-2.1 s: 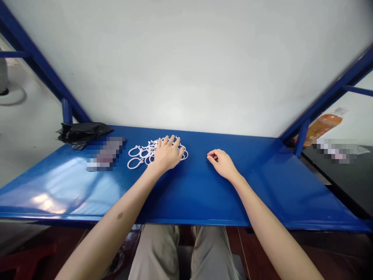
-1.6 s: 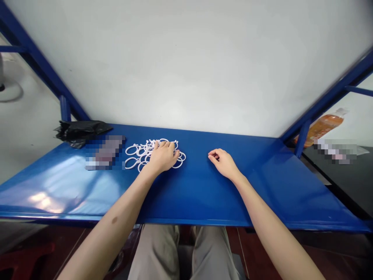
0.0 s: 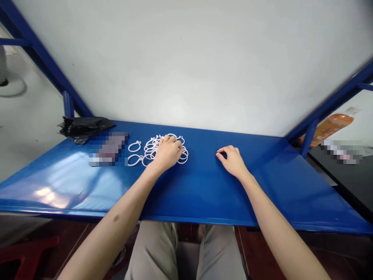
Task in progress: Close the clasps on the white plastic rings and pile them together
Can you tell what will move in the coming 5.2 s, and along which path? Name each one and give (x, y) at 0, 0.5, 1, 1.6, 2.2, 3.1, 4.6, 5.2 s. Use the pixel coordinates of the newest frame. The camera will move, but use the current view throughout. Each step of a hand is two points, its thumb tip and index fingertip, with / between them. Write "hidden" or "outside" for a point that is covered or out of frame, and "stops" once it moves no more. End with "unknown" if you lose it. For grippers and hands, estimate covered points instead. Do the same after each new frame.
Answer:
white plastic ring: hidden (190, 158) (198, 164) (196, 163) (205, 153) (203, 160) (236, 153) (236, 153)
white plastic ring: hidden (193, 150) (194, 156) (190, 155) hidden hidden (201, 159) (206, 158)
left hand: (183, 148)/(181, 149) (192, 146)/(191, 147) (194, 152)/(194, 152) (191, 150)/(191, 151) (198, 151)/(199, 148) (198, 156)/(203, 147) (199, 164)/(202, 166) (202, 155)/(201, 159)
right hand: (218, 153)/(217, 153) (192, 164)/(196, 161) (202, 158)/(203, 158) (198, 169)/(197, 171) (207, 153)/(206, 158) (206, 157)/(205, 157) (206, 156)/(204, 154) (208, 154)/(207, 154)

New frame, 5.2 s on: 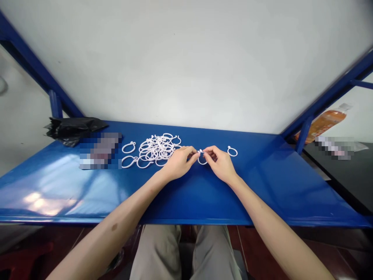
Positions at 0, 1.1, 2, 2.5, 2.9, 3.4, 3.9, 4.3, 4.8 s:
white plastic ring: (202, 158) (230, 150) (228, 151) (228, 151) hidden hidden hidden hidden hidden
white plastic ring: hidden (177, 150) (198, 155) (199, 158) (228, 149) (228, 152) (228, 155) (228, 155) hidden
white plastic ring: hidden hidden hidden hidden (179, 144) (191, 155) (201, 152) (198, 156) (215, 150)
left hand: (199, 154)/(197, 158) (182, 154)/(178, 150) (196, 151)/(197, 153) (198, 154)/(198, 156) (188, 152)/(185, 147) (192, 157)/(191, 159) (202, 157)/(198, 158) (194, 152)/(194, 158) (184, 145)/(185, 147)
right hand: (205, 154)/(203, 153) (234, 147)/(230, 143) (203, 154)/(201, 154) (204, 155)/(199, 154) (234, 147)/(231, 145) (236, 146)/(231, 145) (204, 151)/(202, 150) (202, 156)/(200, 155) (219, 146)/(215, 145)

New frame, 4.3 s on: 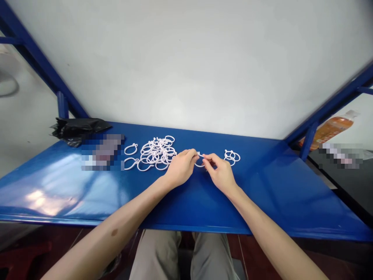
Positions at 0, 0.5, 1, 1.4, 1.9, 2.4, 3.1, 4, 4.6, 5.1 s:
white plastic ring: (199, 160) (216, 154) (223, 156) hidden hidden hidden hidden hidden hidden hidden
white plastic ring: hidden hidden (177, 155) (199, 166) (205, 159) (201, 161) (212, 158) hidden hidden hidden
left hand: (196, 156)/(196, 161) (186, 148)/(187, 150) (176, 148)/(177, 150) (197, 161)/(201, 157) (199, 156)/(199, 163) (200, 154)/(200, 161) (183, 150)/(188, 151) (196, 160)/(199, 165) (200, 155)/(198, 161) (201, 159)/(198, 164)
right hand: (204, 160)/(201, 159) (221, 150)/(217, 148) (225, 150)/(224, 147) (198, 162)/(200, 157) (207, 154)/(206, 154) (205, 157)/(206, 160) (214, 154)/(213, 155) (204, 158)/(205, 155) (205, 158)/(204, 155) (204, 162)/(202, 162)

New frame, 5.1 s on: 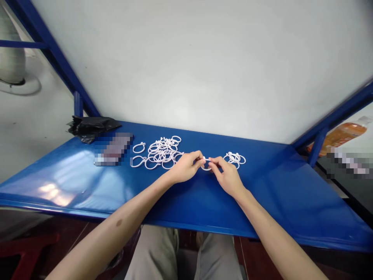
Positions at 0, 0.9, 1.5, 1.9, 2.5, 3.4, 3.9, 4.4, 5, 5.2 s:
white plastic ring: hidden (203, 158) (204, 164) (231, 155) hidden hidden hidden hidden hidden hidden
white plastic ring: hidden hidden hidden (183, 157) (203, 163) (209, 160) (230, 153) hidden hidden hidden
white plastic ring: hidden hidden hidden hidden hidden hidden hidden hidden (197, 144) (205, 155)
left hand: (206, 160)/(204, 165) (199, 152)/(198, 154) (202, 159)/(203, 163) (183, 157)/(188, 156) (201, 157)/(201, 154) (199, 153)/(200, 154) (177, 150)/(176, 152) (182, 143)/(181, 146) (199, 148)/(197, 148) (209, 165)/(208, 167)
right hand: (210, 163)/(207, 163) (209, 159)/(208, 155) (208, 164)/(204, 165) (235, 151)/(232, 150) (216, 157)/(215, 154) (214, 158)/(208, 153) (234, 148)/(232, 150) (231, 149)/(228, 152) (219, 151)/(216, 152) (208, 156)/(208, 155)

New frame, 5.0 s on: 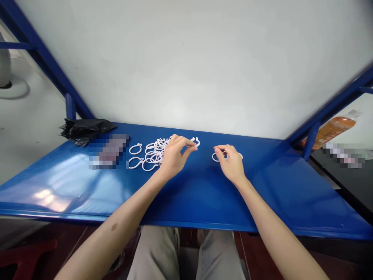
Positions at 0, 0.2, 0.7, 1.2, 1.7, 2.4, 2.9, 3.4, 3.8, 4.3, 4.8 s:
white plastic ring: (194, 143) (203, 154) (204, 159) (216, 150) hidden hidden hidden hidden hidden hidden hidden
white plastic ring: hidden hidden hidden hidden (188, 155) (191, 158) (198, 159) (202, 161) (205, 158) hidden hidden
white plastic ring: (174, 139) (174, 139) (174, 139) (174, 139) (174, 139) (174, 139) (174, 139) (174, 139) (174, 139) (183, 146) (200, 153)
left hand: (196, 146)/(195, 147) (207, 163)/(206, 165) (201, 156)/(203, 155) (196, 152)/(195, 149) (192, 156)/(192, 155) (190, 156)/(189, 155) (196, 154)/(194, 156) (199, 158)/(198, 161) (197, 154)/(197, 152) (186, 153)/(186, 149) (197, 156)/(198, 158)
right hand: (216, 149)/(214, 150) (206, 155)/(205, 153) (207, 156)/(204, 154) (220, 149)/(214, 146) (232, 147)/(230, 148) (230, 146)/(226, 147) (204, 160)/(202, 158) (206, 161)/(202, 161) (210, 155)/(206, 154) (241, 150)/(238, 149) (237, 145)/(236, 143)

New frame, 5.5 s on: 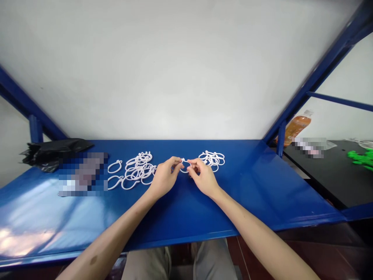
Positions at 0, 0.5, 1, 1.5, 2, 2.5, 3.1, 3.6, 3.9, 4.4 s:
white plastic ring: hidden hidden hidden (158, 159) (179, 164) (186, 166) (187, 169) (183, 172) (183, 173) (221, 155)
white plastic ring: hidden hidden hidden hidden (176, 174) (179, 167) (169, 162) (166, 162) (166, 162) (172, 165)
white plastic ring: hidden hidden hidden (154, 177) (163, 187) (165, 186) stops
left hand: (182, 164)/(183, 162) (184, 167)/(186, 167) (149, 167)/(157, 166) (156, 154)/(160, 153) (177, 163)/(179, 158) (179, 171)/(179, 166) (174, 167)/(172, 164) (179, 166)/(180, 170) (180, 168)/(182, 171) (167, 165)/(173, 162)
right hand: (189, 167)/(187, 163) (190, 167)/(186, 168) (226, 156)/(224, 157) (224, 153)/(225, 150) (184, 170)/(184, 166) (189, 166)/(188, 165) (190, 165)/(189, 166) (187, 170)/(187, 172) (186, 172)/(186, 175) (227, 153)/(223, 151)

